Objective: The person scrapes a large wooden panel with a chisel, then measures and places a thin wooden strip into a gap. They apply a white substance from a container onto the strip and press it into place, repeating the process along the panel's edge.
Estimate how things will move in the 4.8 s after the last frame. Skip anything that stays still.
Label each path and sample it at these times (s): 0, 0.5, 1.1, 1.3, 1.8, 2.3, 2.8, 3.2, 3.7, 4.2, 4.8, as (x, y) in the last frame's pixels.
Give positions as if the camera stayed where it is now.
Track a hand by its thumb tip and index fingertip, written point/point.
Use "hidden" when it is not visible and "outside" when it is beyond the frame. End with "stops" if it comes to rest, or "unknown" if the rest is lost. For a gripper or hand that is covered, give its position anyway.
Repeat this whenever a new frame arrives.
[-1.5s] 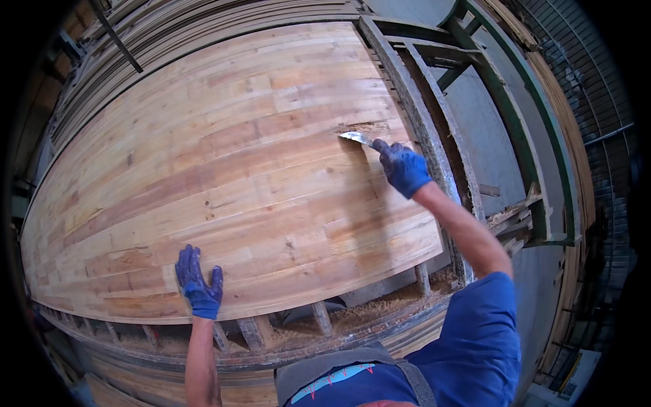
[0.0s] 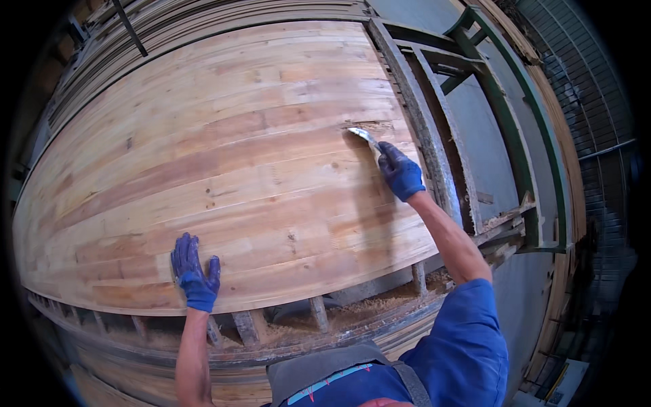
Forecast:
metal putty knife scraper: (367, 138) (382, 116) (367, 130) (374, 122) (358, 115) (362, 111) (367, 118) (364, 120) (361, 116) (372, 119) (371, 124)
right hand: (384, 156)/(383, 143) (400, 124)/(393, 124) (387, 136)/(384, 136) (389, 129)/(386, 125) (379, 110)/(382, 110) (380, 98)/(387, 105) (386, 121)/(388, 122) (388, 120)/(385, 114) (382, 111)/(383, 108) (390, 117)/(390, 123) (389, 130)/(393, 129)

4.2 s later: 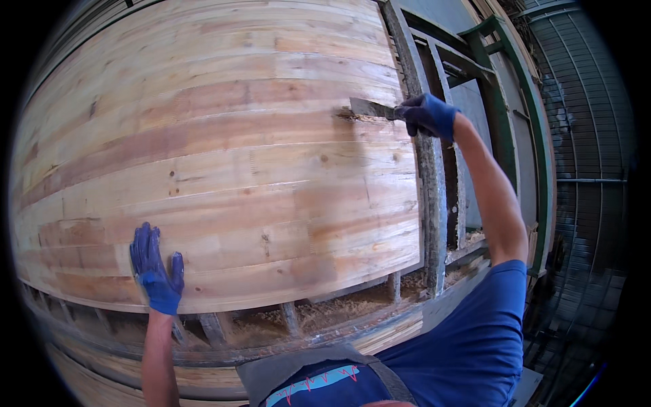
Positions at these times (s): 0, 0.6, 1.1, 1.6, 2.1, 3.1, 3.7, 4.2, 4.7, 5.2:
metal putty knife scraper: (376, 110) (375, 116) (368, 128) (368, 122) (367, 116) (385, 122) (369, 108) (372, 118) (378, 116) (366, 119)
right hand: (397, 112)/(394, 118) (396, 127)/(398, 126) (384, 140)/(384, 133) (387, 134)/(391, 133) (381, 126)/(382, 130) (404, 136)/(406, 133) (390, 108)/(399, 108) (385, 125)/(382, 134) (394, 127)/(401, 128) (386, 129)/(393, 128)

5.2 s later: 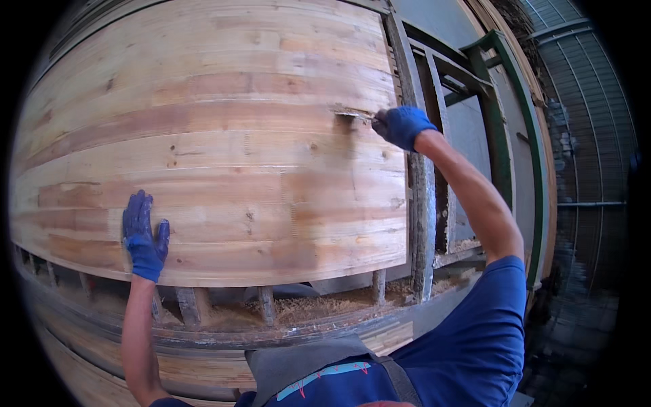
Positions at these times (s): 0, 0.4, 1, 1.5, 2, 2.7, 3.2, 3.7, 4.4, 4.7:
metal putty knife scraper: (358, 116) (355, 109) (360, 114) (361, 120) (358, 122) (361, 117) (363, 114) (370, 109) (360, 116) (369, 90)
right hand: (376, 125)/(384, 126) (373, 111)/(384, 111) (377, 121)/(386, 122) (375, 128)/(381, 127) (373, 134)/(379, 135) (372, 130)/(377, 131) (382, 123)/(389, 125) (387, 117)/(399, 124) (374, 125)/(383, 129) (385, 104)/(391, 104)

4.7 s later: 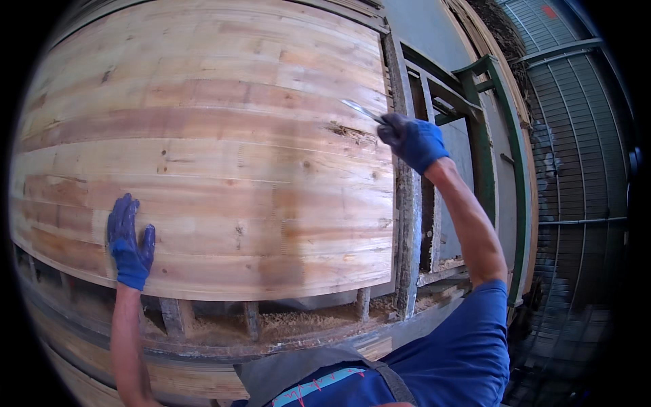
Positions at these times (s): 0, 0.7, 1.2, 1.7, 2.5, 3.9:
metal putty knife scraper: (366, 113) (378, 91) (429, 125) (374, 166) (355, 146) (378, 147)
left hand: (145, 227)/(136, 202) (154, 216)/(149, 189) (374, 208)/(372, 191) (269, 164)/(275, 133) (176, 154)/(168, 128) (174, 153)/(166, 130)
right hand: (381, 128)/(385, 129) (383, 119)/(383, 116) (425, 151)/(420, 144) (386, 188)/(387, 178) (380, 167)/(377, 159) (392, 169)/(393, 168)

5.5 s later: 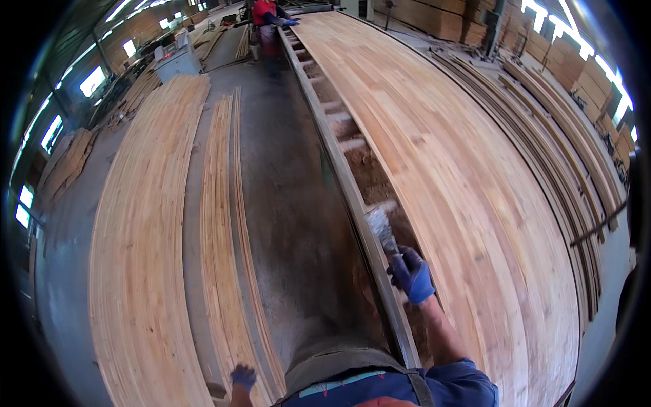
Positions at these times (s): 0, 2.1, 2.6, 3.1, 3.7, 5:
metal putty knife scraper: (386, 234) (291, 32) (291, 28) (293, 38) (285, 26) hidden
left hand: (255, 376)/(251, 372) (219, 101)/(220, 104) (226, 76)/(228, 78) (226, 76)/(227, 78) (239, 61)/(240, 62) (258, 50)/(259, 51)
right hand: (396, 257)/(393, 250) (291, 32)/(293, 32) (291, 26)/(292, 27) (293, 36)/(293, 38) (284, 22)/(286, 25) (255, 57)/(254, 59)

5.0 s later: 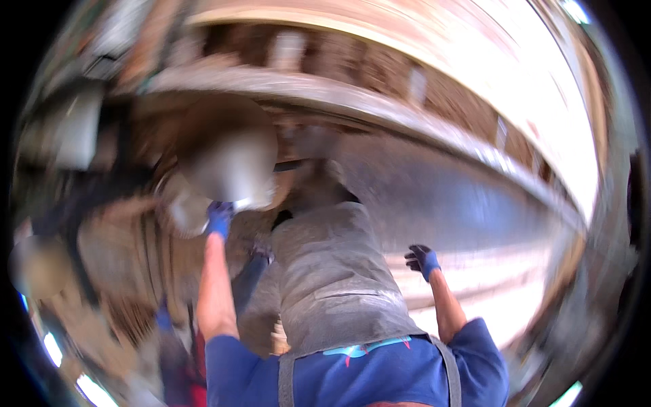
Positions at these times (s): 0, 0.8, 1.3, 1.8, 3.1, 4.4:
thin narrow wooden strip: hidden (401, 267) (401, 267) (403, 270) (411, 275) (411, 275)
long pale wooden strip: (339, 248) (339, 248) (339, 248) (339, 248) (388, 227) (376, 256)
left hand: (218, 202)/(224, 200) (285, 237)/(282, 236) (354, 275)/(354, 266) (371, 273)/(375, 268) (373, 274)/(377, 271) (357, 272)/(358, 264)
right hand: (412, 246)/(409, 247) (301, 328)/(296, 327) (315, 317)/(312, 315) (345, 267)/(341, 269) (341, 245)/(338, 246) (361, 281)/(356, 282)

